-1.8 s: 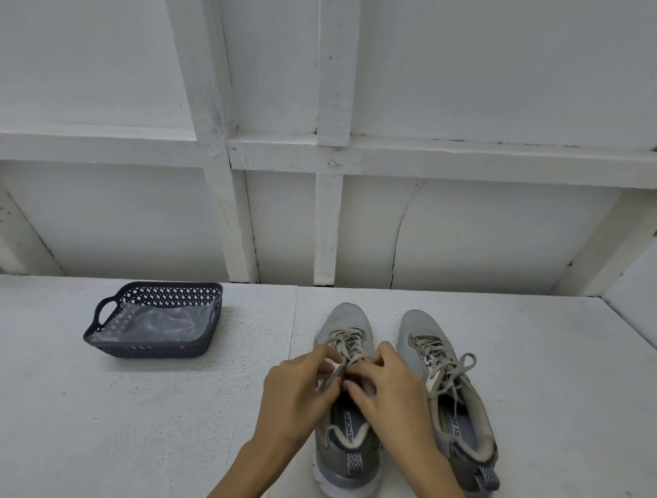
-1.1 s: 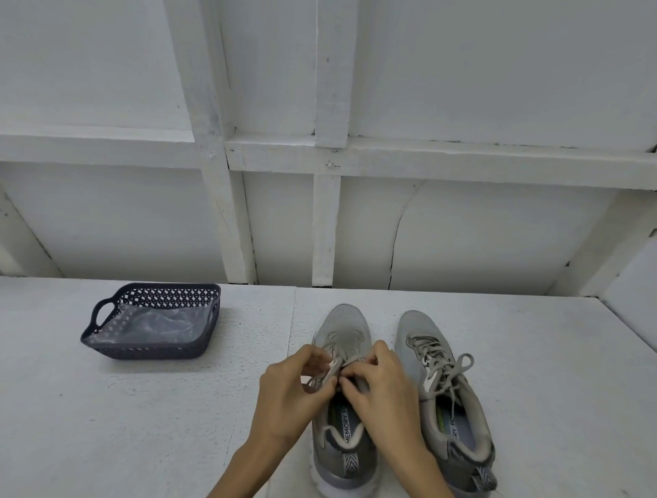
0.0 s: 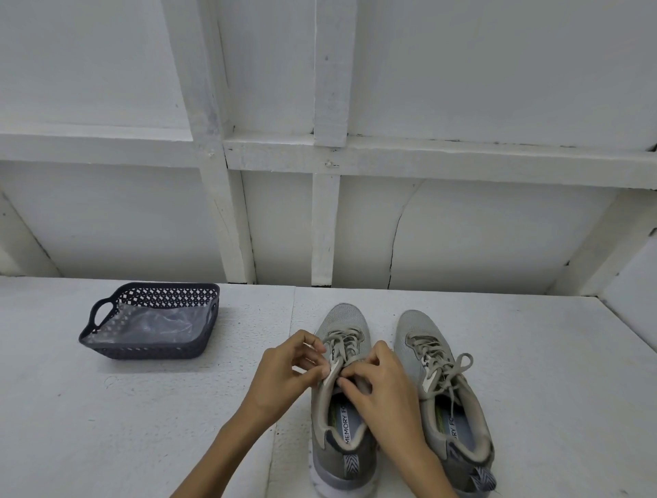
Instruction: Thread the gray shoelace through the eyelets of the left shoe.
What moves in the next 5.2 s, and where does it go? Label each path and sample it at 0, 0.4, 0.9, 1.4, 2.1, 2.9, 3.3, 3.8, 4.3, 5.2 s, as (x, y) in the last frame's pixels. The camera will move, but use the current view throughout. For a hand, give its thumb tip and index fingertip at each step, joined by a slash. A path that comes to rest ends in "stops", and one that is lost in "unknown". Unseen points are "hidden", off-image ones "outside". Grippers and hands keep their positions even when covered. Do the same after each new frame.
gray sneaker (left foot): (342, 402) (342, 402) (342, 402) (342, 402) (342, 402) (342, 402) (342, 402) (349, 388) (346, 386) (343, 391)
gray shoelace: (343, 353) (345, 368) (357, 361) (354, 354) (354, 355) (344, 363) (343, 349) (349, 349) (342, 323) (341, 350)
left hand: (329, 367)/(324, 353) (336, 377)/(345, 363) (353, 371)/(349, 372) (358, 373)/(355, 372) (352, 365)/(350, 368) (354, 372)/(342, 330) (353, 377)/(339, 332) (385, 396)/(351, 318) (374, 397)/(335, 325) (328, 333)/(324, 339)
right hand: (335, 379)/(339, 375) (350, 369)/(353, 369) (369, 373)/(365, 360) (373, 371)/(376, 361) (352, 372)/(354, 344) (348, 372)/(344, 360) (339, 368)/(337, 362) (336, 326)/(331, 327) (343, 256)/(340, 259) (349, 334)/(355, 341)

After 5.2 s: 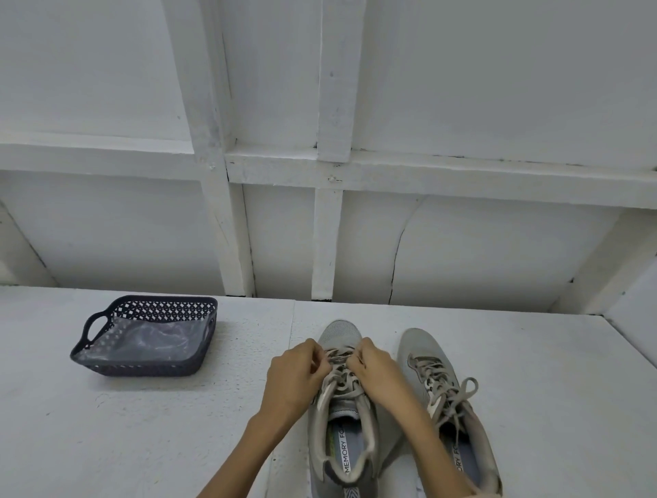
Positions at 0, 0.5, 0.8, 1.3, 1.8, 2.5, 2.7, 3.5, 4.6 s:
left hand: (329, 353)/(324, 359) (324, 353)/(324, 351) (336, 367)/(334, 370) (323, 353)/(323, 360) (326, 356)/(323, 364) (322, 354)/(320, 362) (342, 360)/(338, 362) (323, 358)/(322, 372) (338, 373)/(338, 372)
right hand: (350, 354)/(356, 362) (357, 355)/(363, 359) (352, 363)/(350, 368) (350, 360)/(353, 368) (354, 356)/(360, 368) (362, 356)/(366, 367) (348, 359)/(353, 362) (365, 356)/(368, 369) (350, 372)/(351, 378)

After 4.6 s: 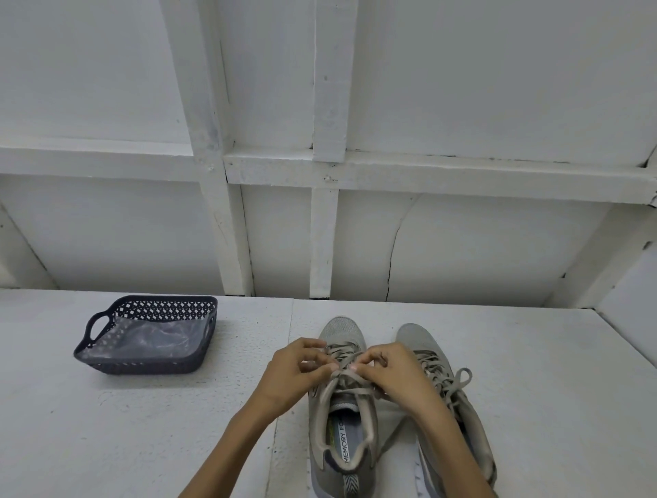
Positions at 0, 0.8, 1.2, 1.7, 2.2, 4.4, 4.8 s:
left hand: (336, 366)/(336, 365) (326, 358)/(326, 368) (332, 354)/(328, 363) (332, 365)/(333, 363) (335, 370)/(335, 379) unknown
right hand: (348, 364)/(349, 371) (365, 362)/(365, 371) (358, 359)/(361, 373) (348, 373)/(351, 370) (348, 379)/(366, 391) unknown

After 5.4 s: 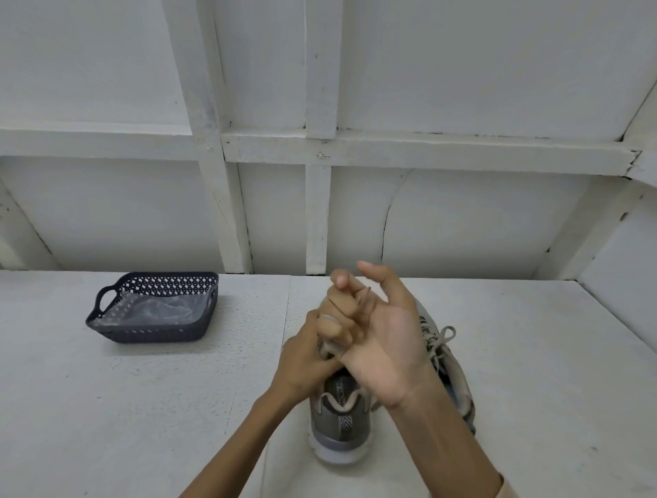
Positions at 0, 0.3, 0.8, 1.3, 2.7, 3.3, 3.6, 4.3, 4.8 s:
gray sneaker (left foot): (340, 400) (340, 377) stops
gray shoelace: (344, 313) (342, 298) (337, 300) (339, 306) (329, 313) (339, 313) (339, 337) stops
left hand: (347, 345)/(339, 315) (344, 312)/(337, 314) (337, 289)/(342, 290) (336, 281)/(342, 269) (329, 275)/(335, 267) (301, 292)/(300, 283) (265, 334)/(268, 329) (321, 346)/(320, 348) (308, 350)/(304, 355)
right hand: (351, 263)/(341, 287) (358, 225)/(348, 236) (366, 204)/(356, 210) (343, 277)/(334, 265) (337, 305)/(336, 293) (401, 297)/(396, 300) (413, 310)/(409, 310) (357, 362)/(358, 349) (375, 346)/(378, 354)

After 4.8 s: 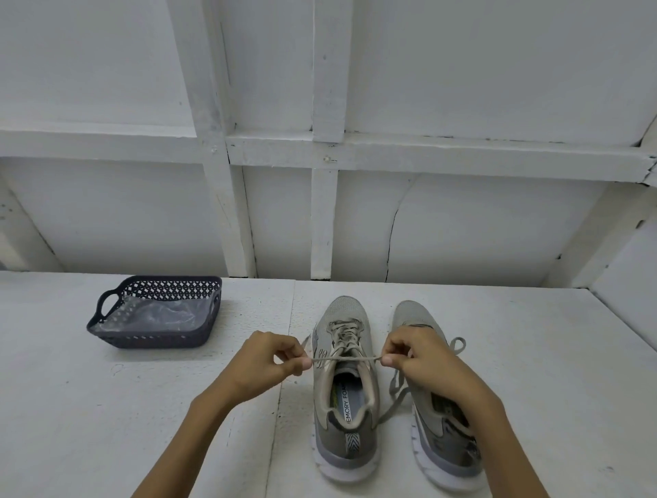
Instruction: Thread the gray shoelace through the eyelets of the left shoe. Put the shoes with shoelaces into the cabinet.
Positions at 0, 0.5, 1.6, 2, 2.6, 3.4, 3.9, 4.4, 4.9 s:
gray sneaker (left foot): (345, 389) (345, 389) (345, 389) (345, 389) (345, 389) (345, 389) (346, 388) (350, 401) (353, 404)
gray sneaker (right foot): (437, 404) (437, 404) (437, 404) (437, 404) (437, 404) (437, 404) (442, 402) (466, 449) outside
gray shoelace: (345, 352) (347, 338) (345, 338) (347, 351) (348, 355) (359, 345) stops
left hand: (313, 361)/(308, 366) (325, 318)/(335, 326) (344, 345)/(339, 335) (344, 347)/(345, 341) (349, 355)/(346, 349) (320, 363)/(304, 334) (336, 389)/(331, 336) (369, 390)/(337, 350) (405, 461)/(335, 382)
right hand: (382, 358)/(385, 366) (371, 331)/(360, 332) (348, 344)/(350, 333) (351, 343)/(353, 343) (351, 349)/(347, 353) (408, 340)/(415, 310) (405, 372)/(425, 332) (438, 380)/(470, 347) (410, 472)/(482, 391)

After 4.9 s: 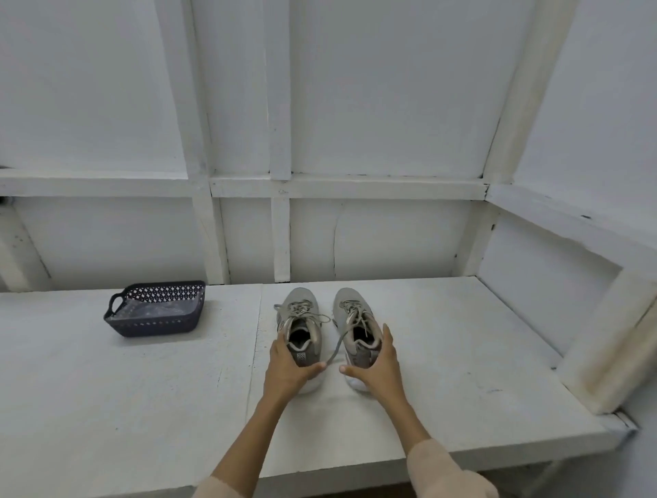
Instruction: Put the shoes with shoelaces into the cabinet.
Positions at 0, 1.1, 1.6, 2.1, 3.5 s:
gray sneaker (left foot): (302, 336) (356, 344) (418, 418) outside outside
gray sneaker (right foot): (359, 335) (438, 349) outside outside outside
left hand: (334, 362)/(292, 333) (375, 364)/(327, 328) (427, 419)/(355, 369) outside outside
right hand: (338, 371)/(382, 324) (374, 364)/(409, 322) (421, 417)/(468, 355) outside/(481, 495) outside

